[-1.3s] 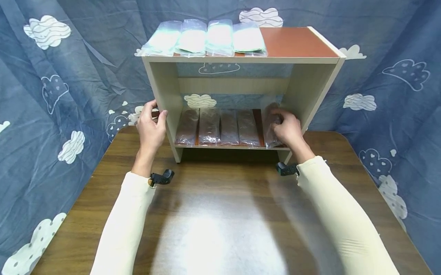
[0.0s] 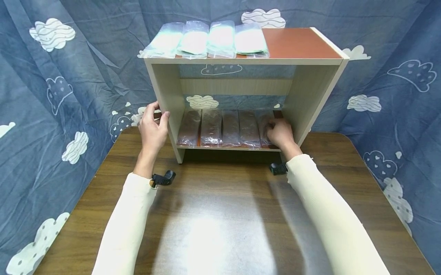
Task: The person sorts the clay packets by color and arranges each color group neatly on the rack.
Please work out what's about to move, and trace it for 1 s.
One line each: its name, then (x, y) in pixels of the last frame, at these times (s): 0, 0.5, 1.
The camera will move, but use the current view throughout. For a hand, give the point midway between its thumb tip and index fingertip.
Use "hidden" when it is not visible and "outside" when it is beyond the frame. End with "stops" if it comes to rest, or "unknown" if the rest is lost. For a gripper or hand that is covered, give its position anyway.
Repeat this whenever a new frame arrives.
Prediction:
right hand: (274, 126) (283, 157) unknown

